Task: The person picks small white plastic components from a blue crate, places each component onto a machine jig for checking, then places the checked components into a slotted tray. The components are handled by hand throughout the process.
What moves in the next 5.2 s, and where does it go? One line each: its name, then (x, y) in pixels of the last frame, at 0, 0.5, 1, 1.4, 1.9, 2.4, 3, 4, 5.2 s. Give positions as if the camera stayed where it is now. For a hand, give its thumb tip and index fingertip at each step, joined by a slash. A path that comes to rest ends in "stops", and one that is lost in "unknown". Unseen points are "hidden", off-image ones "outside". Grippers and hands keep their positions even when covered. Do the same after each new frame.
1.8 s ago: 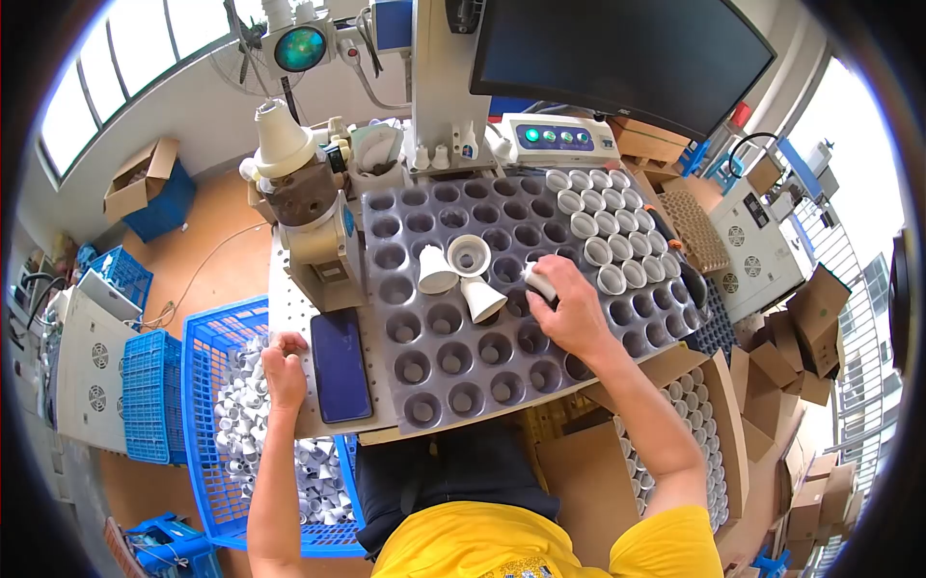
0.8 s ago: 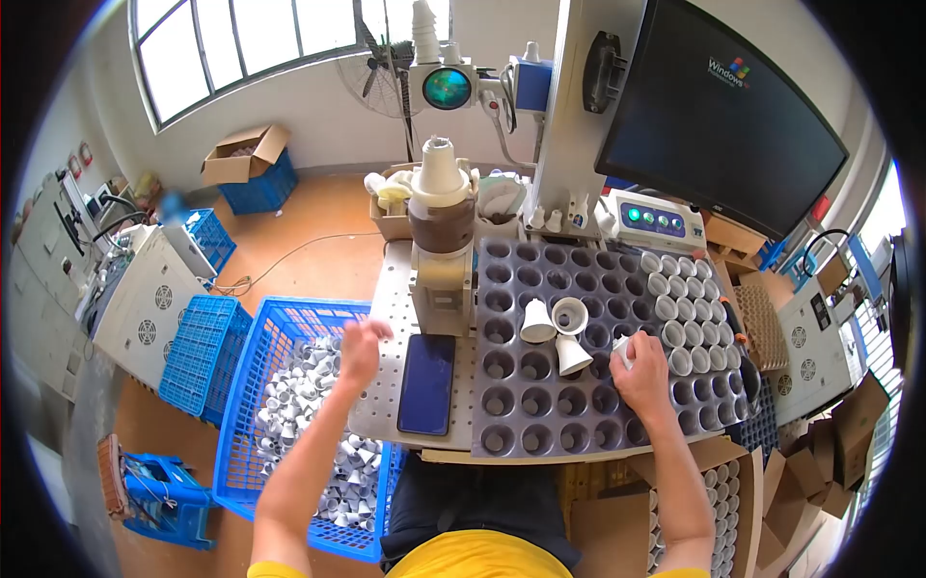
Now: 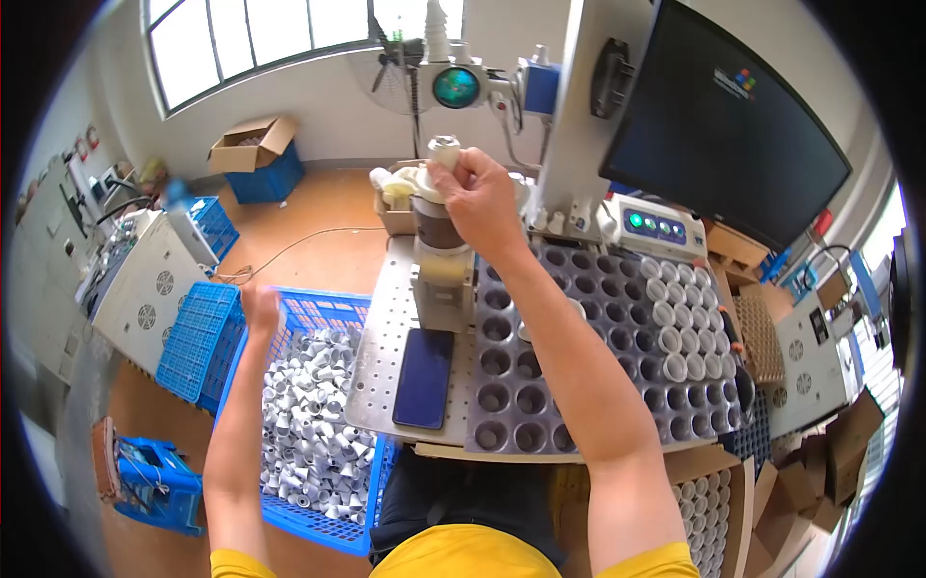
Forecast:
white plastic lamp cup: (576, 311) (564, 311) (585, 301) (594, 276) (595, 273) (595, 272) (595, 271) (506, 142) (443, 168)
white plastic lamp cup: (524, 329) (524, 329) (524, 329) (524, 329) (524, 329) (524, 329) (524, 329) (524, 329) (570, 256)
left hand: (270, 292)/(269, 303) (347, 334)/(352, 327) (363, 340)/(363, 330) (367, 343)/(363, 338) (371, 344)/(368, 340) (372, 344)/(368, 342) (372, 344)/(368, 342) (442, 132)/(446, 149) (381, 337)/(381, 329)
right hand: (434, 170)/(462, 189) (548, 315)/(561, 290) (591, 301)/(569, 294) (585, 276)/(587, 257) (588, 278)/(599, 256) (588, 278)/(599, 257) (588, 278)/(599, 257) (500, 138)/(503, 127) (566, 265)/(571, 238)

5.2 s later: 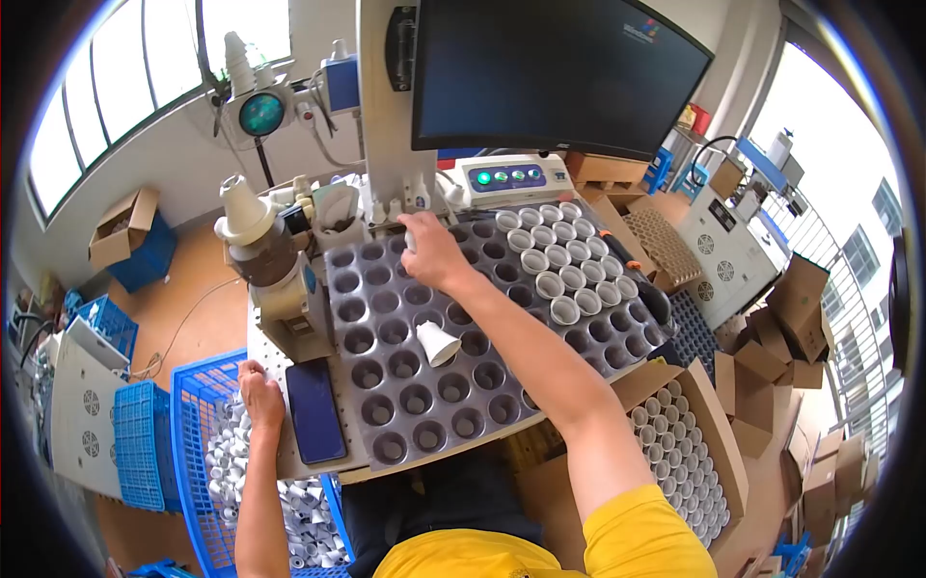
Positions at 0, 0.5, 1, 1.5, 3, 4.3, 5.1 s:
white plastic lamp cup: (243, 207) (243, 207) (243, 207) (243, 207) (187, 225) hidden hidden
white plastic lamp cup: (411, 240) (433, 251) (437, 253) (428, 270) (251, 178) (244, 206) (244, 206)
white plastic lamp cup: (437, 342) (437, 342) (437, 342) (437, 342) (437, 342) (437, 345) (389, 262)
left hand: (266, 385)/(263, 378) (262, 386)/(260, 373) (264, 388)/(260, 376) (268, 390)/(262, 376) (173, 204)/(178, 213) (280, 404)/(274, 403) (278, 402)/(271, 400)
right hand: (405, 252)/(403, 223) (422, 253)/(424, 232) (416, 247)/(433, 253) (416, 247)/(421, 248) (212, 160)/(220, 155) (419, 359)/(411, 320) (367, 264)/(384, 252)

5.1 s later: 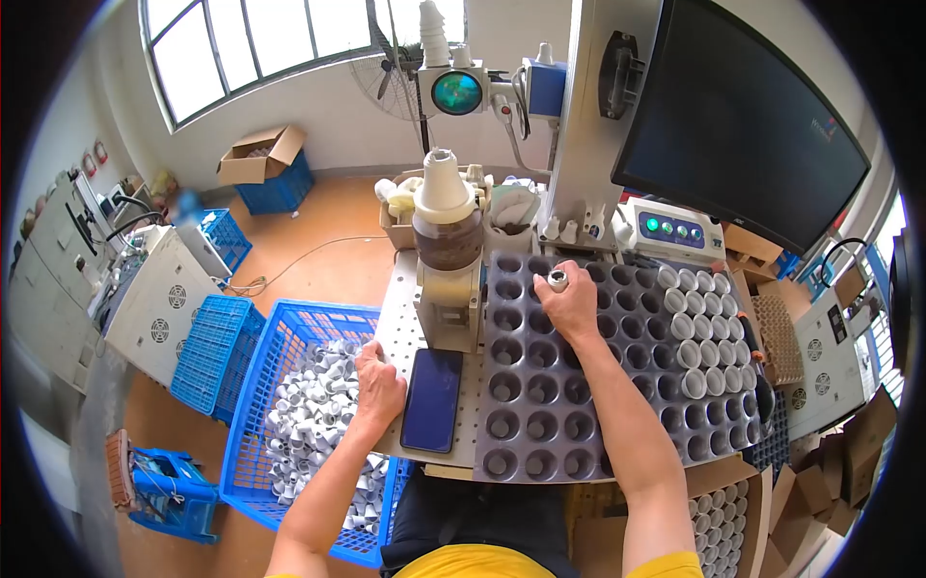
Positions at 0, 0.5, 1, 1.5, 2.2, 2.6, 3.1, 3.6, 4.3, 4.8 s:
white plastic lamp cup: (441, 182) (441, 182) (441, 182) (441, 182) (450, 183) (286, 327) hidden hidden hidden hidden
white plastic lamp cup: (557, 283) (566, 290) (563, 292) (565, 293) (561, 209) (436, 179) (443, 184) stops
white plastic lamp cup: (709, 353) (709, 353) (709, 353) (709, 353) (709, 353) (709, 353) (709, 353) hidden hidden (602, 359)
white plastic lamp cup: (693, 383) (693, 383) (693, 383) (693, 383) (693, 383) (693, 383) (693, 383) (693, 383) (708, 375) (540, 356)
white plastic lamp cup: (687, 354) (687, 354) (687, 354) (687, 354) (687, 354) (687, 354) (687, 354) (687, 354) (704, 347) (568, 331)
white plastic lamp cup: (715, 381) (715, 381) (715, 381) (715, 381) (715, 381) (715, 381) (715, 381) hidden hidden (557, 393)
left hand: (396, 378)/(389, 373) (396, 378)/(389, 374) (393, 378)/(389, 373) (389, 376)/(386, 367) (443, 139)/(461, 147) (272, 307)/(283, 320) (355, 367)/(355, 359) (372, 376)/(369, 365) stops
right hand: (540, 279)/(558, 272) (552, 274)/(561, 283) (552, 274)/(561, 284) (553, 274)/(562, 283) (561, 168)/(561, 180) (400, 173)/(417, 162) (448, 246)/(475, 201) (718, 361)/(732, 345) (718, 374)/(707, 357) (566, 384)/(555, 353)

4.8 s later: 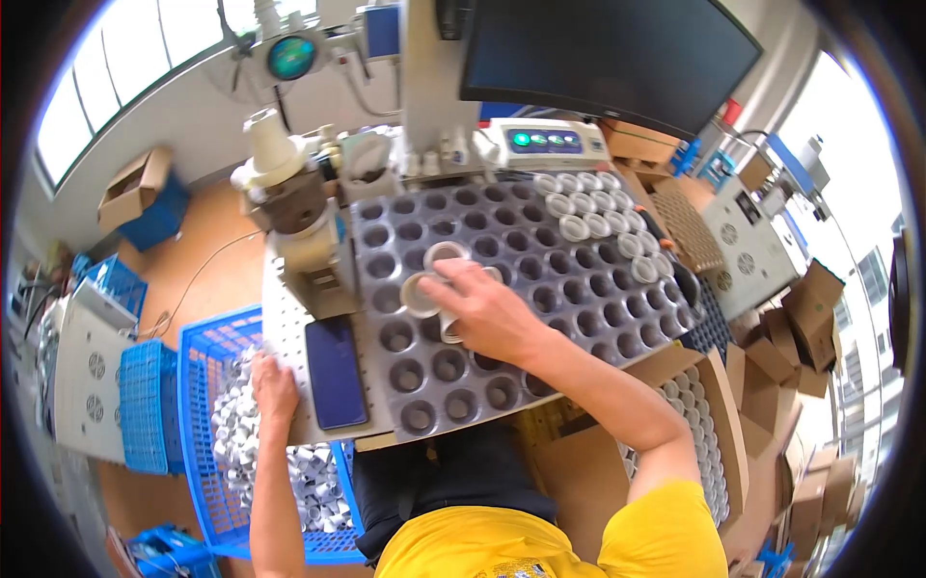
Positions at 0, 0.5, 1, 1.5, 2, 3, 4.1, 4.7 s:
white plastic lamp cup: (272, 146) (272, 146) (272, 146) (272, 146) (166, 318) hidden hidden hidden
white plastic lamp cup: (489, 279) (510, 297) (528, 252) (403, 88) (270, 142) stops
white plastic lamp cup: (421, 293) (425, 286) (425, 286) (425, 286) (425, 286) (417, 256) (439, 214) (438, 215)
white plastic lamp cup: (446, 260) (465, 275) stops
white plastic lamp cup: (454, 327) (474, 309) stops
left hand: (283, 371)/(272, 365) (284, 371)/(278, 368) (213, 294)/(223, 291) (239, 113)/(259, 111) (150, 303)/(161, 303) (296, 360)/(287, 360) stops
right hand: (457, 314)/(432, 285) (514, 320)/(520, 286) (521, 265)/(522, 239) (383, 83)/(393, 75) (242, 152)/(260, 148) (413, 281)/(406, 245) (430, 223)/(457, 215) (430, 223)/(458, 216)

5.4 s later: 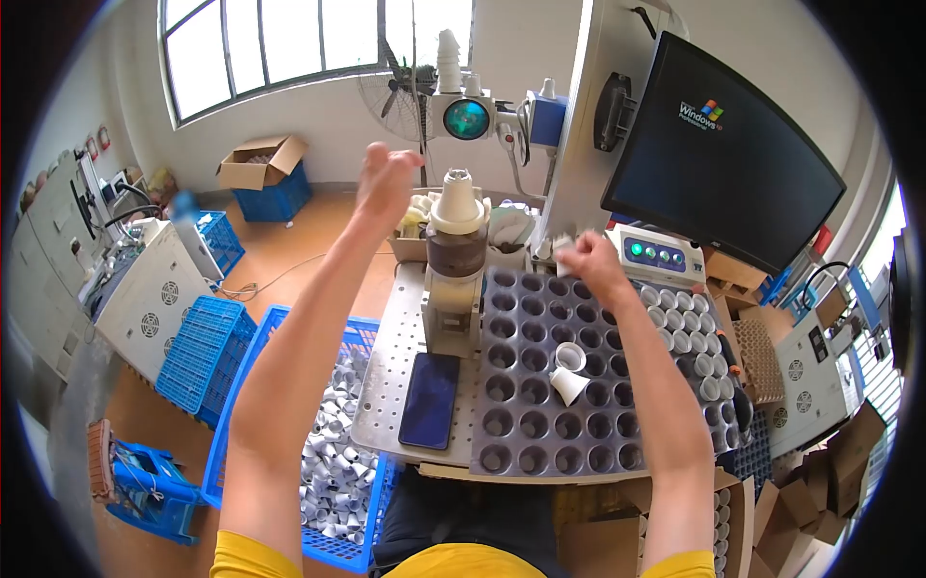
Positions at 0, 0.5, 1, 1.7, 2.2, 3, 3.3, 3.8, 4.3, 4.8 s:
white plastic lamp cup: (457, 199) (359, 209) hidden hidden hidden hidden hidden hidden hidden hidden
white plastic lamp cup: (566, 254) (455, 198) (456, 200) (456, 200) (456, 200) (456, 200) (456, 200) (456, 200) (456, 200) (313, 296)
white plastic lamp cup: (570, 357) (570, 357) (570, 357) (558, 308) (545, 300) (545, 303) (545, 304) (546, 303) (562, 250) (455, 197)
left hand: (401, 164)/(407, 166) (360, 181)/(362, 194) (266, 388)/(265, 390) (388, 361)/(387, 356) (388, 361)/(386, 357) (386, 362)/(386, 354) (388, 361)/(386, 356) (385, 361)/(385, 352) (409, 185)/(421, 188) (309, 271)/(316, 284)
right hand: (561, 254)/(581, 258) (448, 201)/(473, 211) (556, 307)/(564, 289) (565, 308)/(575, 298) (543, 308)/(563, 306) (544, 313)/(556, 308) (544, 312)/(554, 306) (545, 310)/(557, 308) (567, 248)/(571, 257) (454, 205)/(473, 220)

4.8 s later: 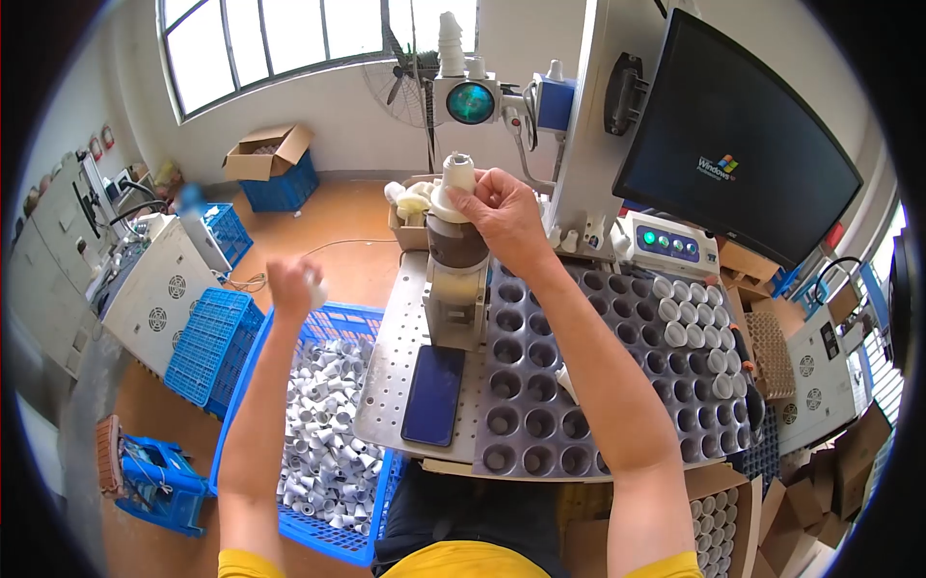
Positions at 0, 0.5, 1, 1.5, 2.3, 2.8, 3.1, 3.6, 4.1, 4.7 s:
white plastic lamp cup: (564, 380) (572, 382) (575, 290) (567, 292) (554, 305) (553, 306) (553, 306) (554, 306) (506, 169) (456, 186)
left hand: (307, 264)/(316, 277) (345, 336)/(351, 332) (362, 337)/(368, 331) (382, 354)/(377, 353) (382, 357)/(375, 357) (382, 356)/(375, 357) (383, 356)/(375, 356) (372, 337)/(369, 344) (448, 153)/(449, 160) (285, 354)/(291, 357)
right hand: (453, 192)/(474, 208) (573, 376)/(581, 347) (589, 283)/(566, 283) (578, 281)/(558, 283) (552, 302)/(546, 296) (550, 303)/(546, 297) (550, 302)/(546, 297) (552, 301)/(547, 298) (497, 168)/(497, 161) (544, 262)/(554, 234)

